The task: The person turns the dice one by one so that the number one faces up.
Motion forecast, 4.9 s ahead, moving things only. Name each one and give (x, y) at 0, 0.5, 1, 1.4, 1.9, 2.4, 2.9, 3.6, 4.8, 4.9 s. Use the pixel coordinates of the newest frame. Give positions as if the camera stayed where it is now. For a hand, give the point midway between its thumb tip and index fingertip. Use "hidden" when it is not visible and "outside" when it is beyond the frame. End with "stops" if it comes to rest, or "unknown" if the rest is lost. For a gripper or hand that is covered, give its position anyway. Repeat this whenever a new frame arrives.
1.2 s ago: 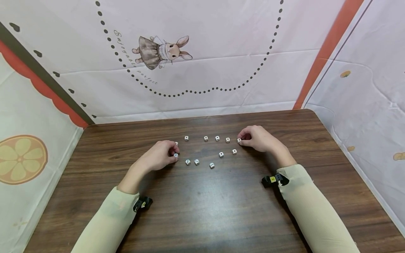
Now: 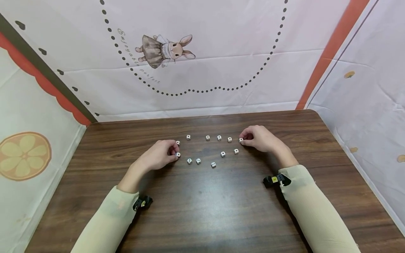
left hand: (174, 156) (172, 156) (172, 156) (174, 155) (177, 155) (184, 159) (188, 161) (189, 163) (187, 159) (187, 158)

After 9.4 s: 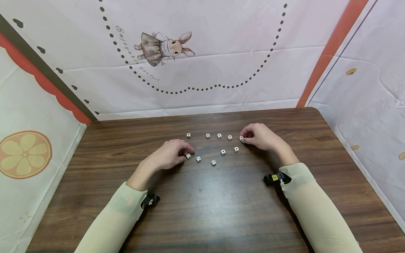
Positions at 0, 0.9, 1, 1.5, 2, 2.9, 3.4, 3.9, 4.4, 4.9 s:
left hand: (187, 156) (189, 158) (188, 158) (187, 155) (186, 154) (185, 154) (188, 154) (194, 156) (198, 160) (198, 161)

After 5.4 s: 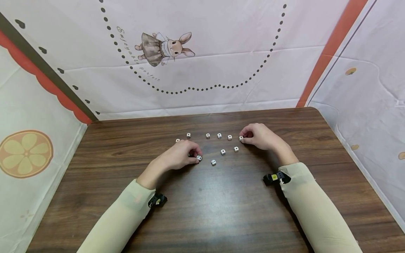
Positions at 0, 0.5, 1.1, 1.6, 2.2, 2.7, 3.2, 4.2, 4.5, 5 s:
left hand: (197, 160) (196, 159) (197, 158) (196, 158) (196, 159) (195, 159) (194, 158) (200, 159) (204, 161) (211, 163)

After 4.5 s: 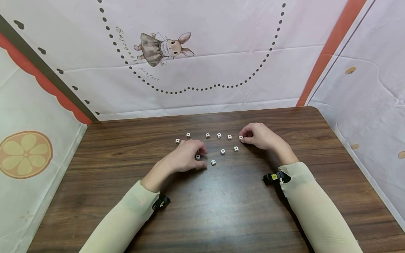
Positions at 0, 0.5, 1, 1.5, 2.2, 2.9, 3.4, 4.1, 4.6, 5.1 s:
left hand: (204, 161) (211, 163) (213, 166) (211, 165) (211, 161) (213, 163) (212, 162) (209, 161) (210, 159) (210, 156)

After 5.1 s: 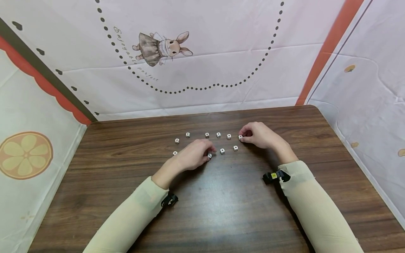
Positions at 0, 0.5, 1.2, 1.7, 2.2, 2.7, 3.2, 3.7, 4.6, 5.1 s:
small white die: (209, 155) (209, 156) (209, 156) (209, 155) (209, 155) (208, 154) (207, 153) (205, 152) (204, 149) (202, 147)
left hand: (210, 155) (210, 156) (208, 157) (208, 156) (208, 157) (207, 156) (205, 156) (203, 154) (203, 150) (200, 148)

